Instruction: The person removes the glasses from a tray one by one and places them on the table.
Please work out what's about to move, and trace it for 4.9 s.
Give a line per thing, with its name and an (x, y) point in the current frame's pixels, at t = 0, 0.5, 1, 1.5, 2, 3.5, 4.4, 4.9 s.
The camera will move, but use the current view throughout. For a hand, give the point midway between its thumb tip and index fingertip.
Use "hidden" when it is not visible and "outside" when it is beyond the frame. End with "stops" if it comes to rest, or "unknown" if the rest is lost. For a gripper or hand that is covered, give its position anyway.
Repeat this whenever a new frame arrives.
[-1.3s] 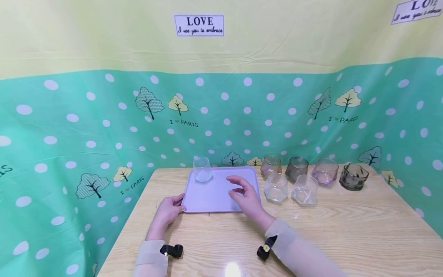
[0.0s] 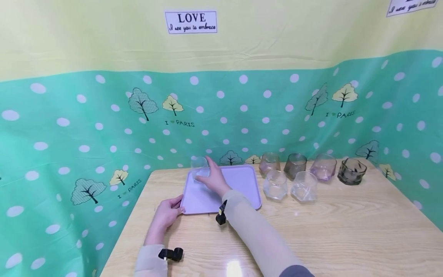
clear faceted drinking glass: (201, 170) (199, 171) (200, 174) (205, 179) (222, 189) (333, 172) (335, 188) (334, 188)
right hand: (199, 167) (197, 166) (197, 169) (202, 173) (222, 179) (344, 166) (339, 182) (337, 182)

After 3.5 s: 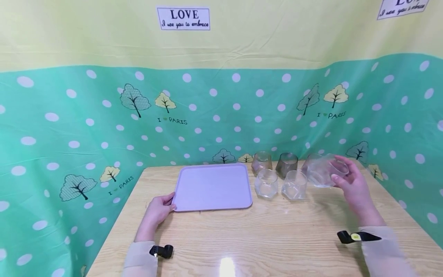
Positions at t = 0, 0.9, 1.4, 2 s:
clear faceted drinking glass: (323, 172) (325, 187) stops
right hand: (333, 166) (329, 181) stops

